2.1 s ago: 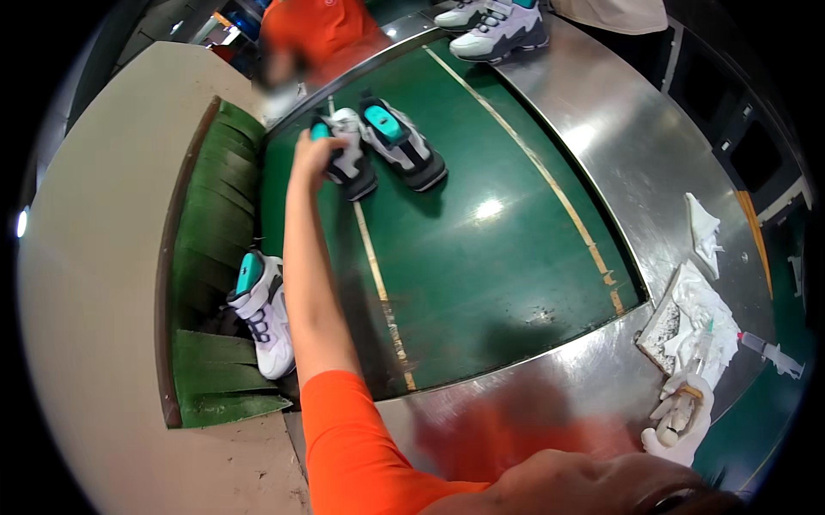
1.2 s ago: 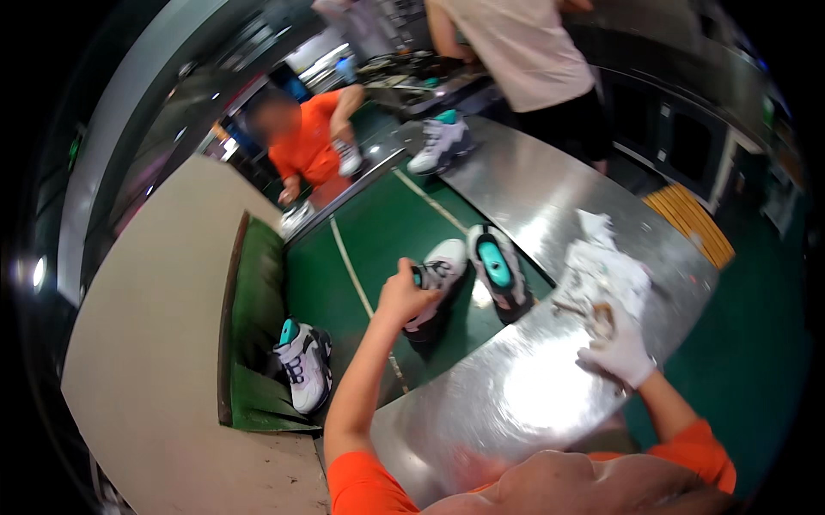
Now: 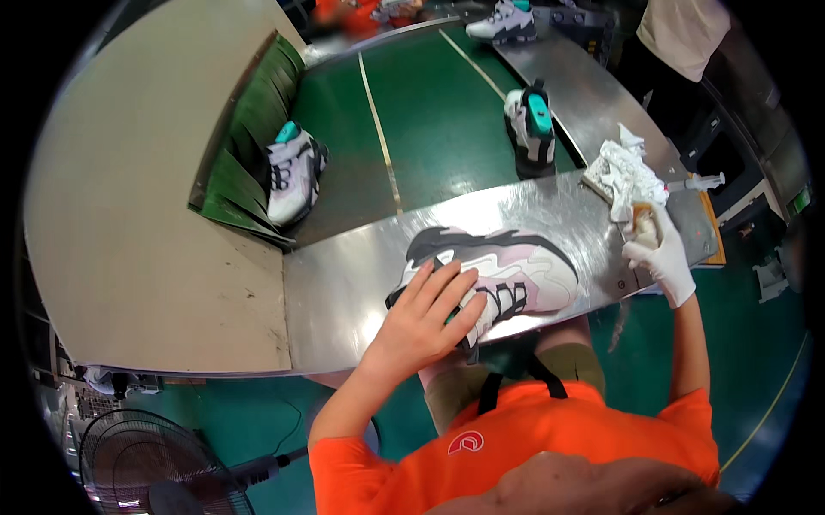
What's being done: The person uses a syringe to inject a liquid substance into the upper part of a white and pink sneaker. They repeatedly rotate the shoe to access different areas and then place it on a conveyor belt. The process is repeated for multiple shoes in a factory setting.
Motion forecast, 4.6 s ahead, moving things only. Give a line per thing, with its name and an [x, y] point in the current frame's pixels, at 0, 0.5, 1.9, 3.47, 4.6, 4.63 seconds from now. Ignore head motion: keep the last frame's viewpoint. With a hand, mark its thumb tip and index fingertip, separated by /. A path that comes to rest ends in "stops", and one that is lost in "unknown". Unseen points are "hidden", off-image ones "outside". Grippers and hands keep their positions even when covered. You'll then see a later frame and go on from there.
white and pink sneaker: [487, 281] [490, 277] [476, 268] [495, 262] [502, 281] [503, 282]
syringe with teal tip: [638, 225] [587, 238] [544, 238] [595, 243] [610, 271] [611, 273]
left hand: [457, 310]/[476, 294] [474, 313]/[481, 300] [479, 304]/[486, 291] [482, 295]/[479, 271] [498, 338]/[486, 308] [497, 339]/[486, 309]
right hand: [626, 246]/[632, 205] [643, 256]/[592, 234] [582, 243]/[557, 230] [617, 239]/[600, 240] [658, 292]/[607, 274] [659, 294]/[607, 275]

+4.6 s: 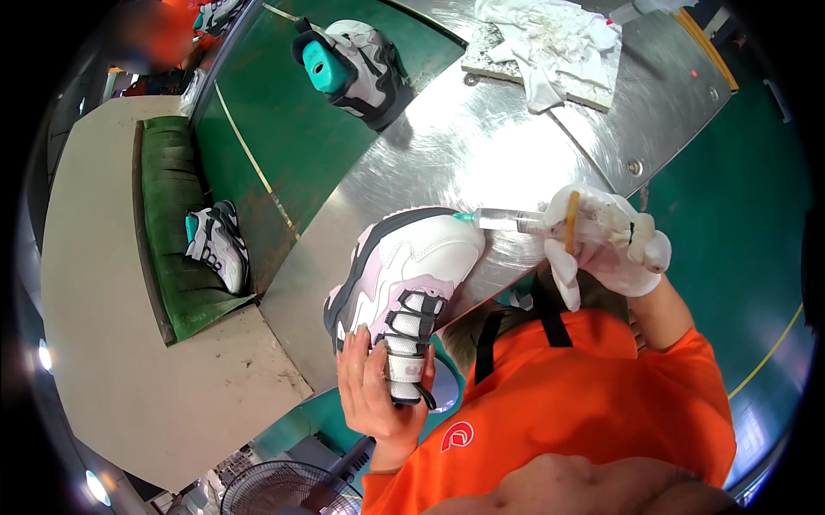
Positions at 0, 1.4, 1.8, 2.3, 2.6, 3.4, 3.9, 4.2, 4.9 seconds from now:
white and pink sneaker: [402, 286] [395, 255] [381, 263] [377, 269] [342, 349] [319, 291] [364, 258] [376, 266] [369, 269]
syringe with teal tip: [541, 224] [525, 258] [525, 279] [533, 261] [478, 303] [320, 253] [522, 177] [497, 215] [456, 217]
left hand: [424, 348]/[378, 343] [388, 315]/[334, 282] [354, 355]/[333, 260] [455, 216]/[456, 181] [305, 289]/[308, 192] [229, 264]/[248, 236] [369, 302]/[314, 270] [374, 257]/[334, 230] [354, 247]/[330, 223]
right hand: [635, 244]/[544, 219] [555, 375]/[518, 272] [541, 382]/[513, 300] [565, 373]/[523, 277] [594, 431]/[478, 339] [426, 343]/[329, 240] [540, 287]/[527, 145] [484, 293]/[468, 233] [449, 283]/[422, 244]

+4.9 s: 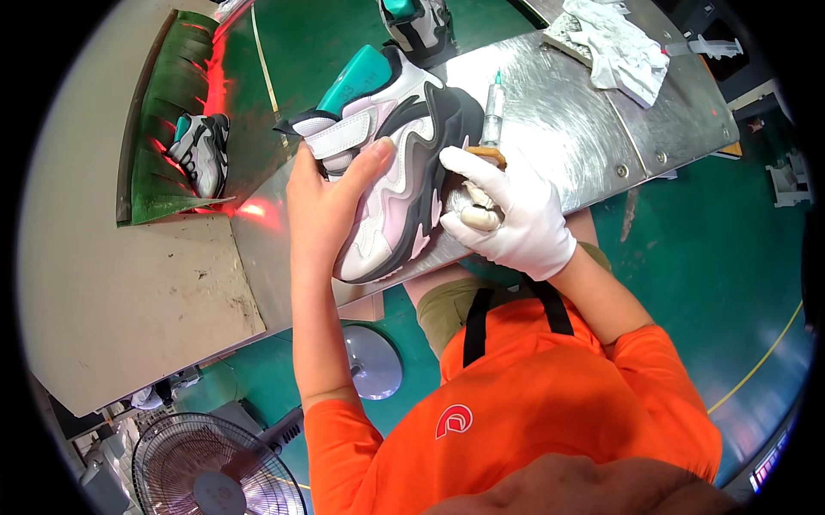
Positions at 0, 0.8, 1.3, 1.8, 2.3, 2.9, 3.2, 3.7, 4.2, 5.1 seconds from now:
white and pink sneaker: [391, 167] [331, 136] [224, 106] stops
white and pink sneaker: [418, 26] [418, 26] [418, 26] [395, 19] [427, 208] [424, 213] [421, 217] [419, 221] [423, 214] [427, 211]
syringe with teal tip: [489, 144] [567, 129] [620, 113] [620, 92] [641, 137] [570, 150] [596, 153] [610, 172] [616, 194] [613, 215]
left hand: [381, 145]/[353, 127] [310, 116]/[293, 120] [235, 93]/[196, 101] [399, 29]/outside [389, 279]/[412, 263] [398, 282]/[417, 270] [407, 295]/[425, 278] [417, 303]/[430, 277] [418, 299]/[435, 274] [415, 295]/[435, 271]
right hand: [460, 213]/[452, 158] [525, 199]/[543, 131] [581, 139]/[615, 91] [587, 125]/[614, 78] [687, 174]/[622, 128] [680, 175]/[572, 153] [699, 183]/[597, 158] [719, 236]/[596, 180] [716, 268]/[601, 198] [649, 322]/[606, 222]

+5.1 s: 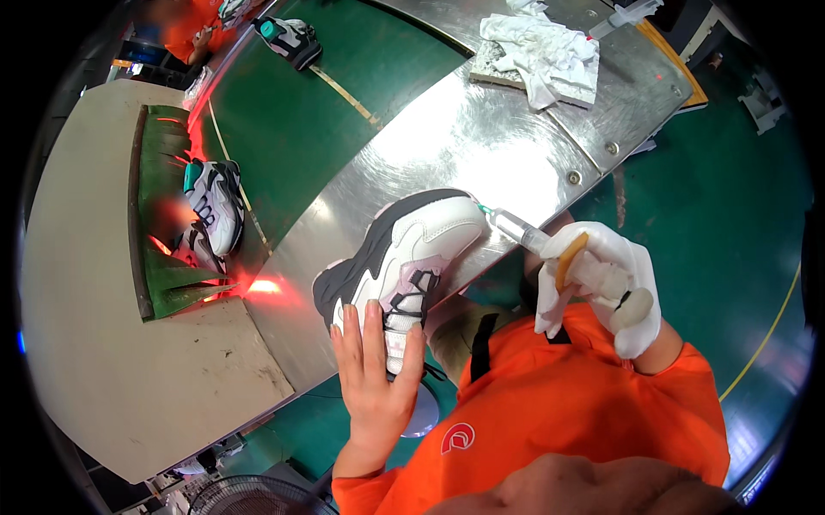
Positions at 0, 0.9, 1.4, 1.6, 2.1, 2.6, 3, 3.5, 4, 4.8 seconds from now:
white and pink sneaker: [402, 270] [378, 213] [376, 222] [375, 227] [342, 263] [334, 253] [346, 259] [352, 259] [359, 254] [441, 169]
syringe with teal tip: [544, 247] [501, 219] [507, 228] [509, 212] [349, 194] [301, 192] [336, 188] [369, 193] [415, 184] outside
left hand: [407, 345]/[415, 323] [336, 289]/[341, 214] [419, 163]/[429, 149] [440, 173]/[440, 160] [256, 228]/[250, 173] [234, 245]/[246, 218] [246, 248]/[264, 229] [250, 248]/[273, 228] [255, 245]/[277, 226] [435, 103]/[303, 74]
right hand: [596, 337]/[543, 253] [526, 317]/[490, 232] [529, 321]/[497, 236] [549, 309]/[501, 223] [440, 229]/[364, 205] [366, 220]/[309, 190] [364, 179]/[341, 190] [396, 180]/[374, 191] [450, 179]/[421, 167] outside

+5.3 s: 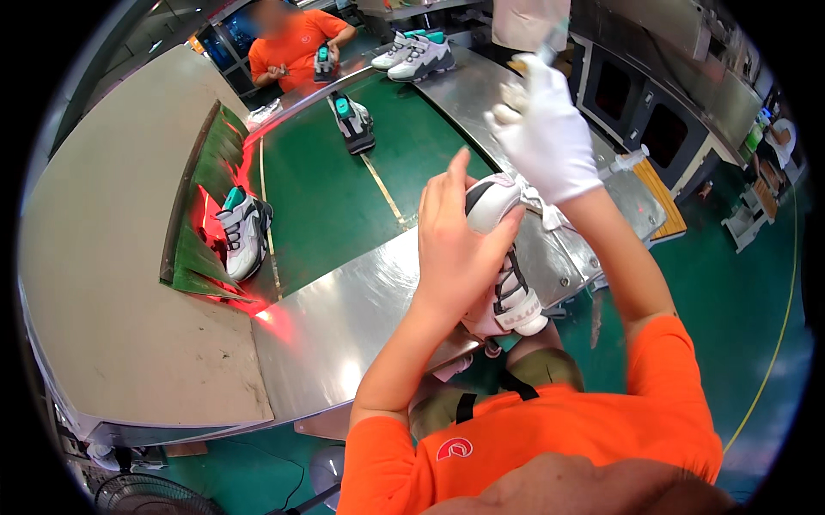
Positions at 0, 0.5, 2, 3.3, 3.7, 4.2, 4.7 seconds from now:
white and pink sneaker: [505, 255] [380, 223] [265, 211] stops
white and pink sneaker: [352, 122] [352, 122] [387, 155] [438, 326] stops
syringe with teal tip: [541, 62] [568, 231] [576, 237] [539, 285] [556, 283] [567, 291] [571, 300]
left hand: [511, 213]/[468, 156] [330, 175]/[321, 165] [378, 144]/[367, 135] [424, 379]/[437, 356] [428, 382]/[441, 357] [433, 389]/[445, 362] [431, 388]/[446, 360]
right hand: [499, 111]/[520, 69] [546, 258]/[563, 217] [548, 279]/[566, 235] [619, 290]/[541, 274] [636, 292]/[561, 271] [639, 306]/[560, 293] [645, 322]/[564, 300]

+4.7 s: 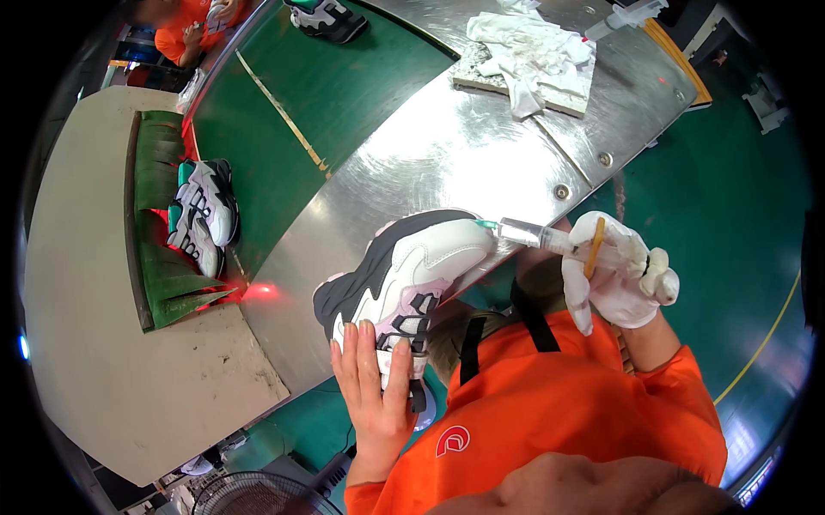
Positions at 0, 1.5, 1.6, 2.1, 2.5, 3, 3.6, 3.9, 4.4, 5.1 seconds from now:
white and pink sneaker: [400, 290] [399, 263] [393, 255] [378, 226] [380, 214] [363, 237] [308, 269] [324, 256] [336, 254] [344, 244]
syringe with teal tip: [565, 243] [531, 270] [525, 262] [506, 244] [507, 252] [518, 220] [277, 216] [292, 203] [383, 181] [404, 183]
left hand: [400, 366]/[403, 339] [374, 359]/[380, 308] [371, 344]/[365, 293] [338, 295]/[332, 223] [355, 178]/[374, 146] [419, 184]/[418, 155] [225, 237]/[231, 199] [230, 238]/[244, 211] [240, 236]/[266, 217] [251, 233]/[273, 216]
right hand: [679, 293]/[557, 237] [564, 402]/[525, 289] [556, 389]/[517, 279] [522, 341]/[494, 260] [521, 343]/[494, 269] [575, 333]/[509, 233] [380, 275]/[298, 211] [361, 233]/[305, 200] [408, 188]/[388, 172] [465, 171]/[410, 153]

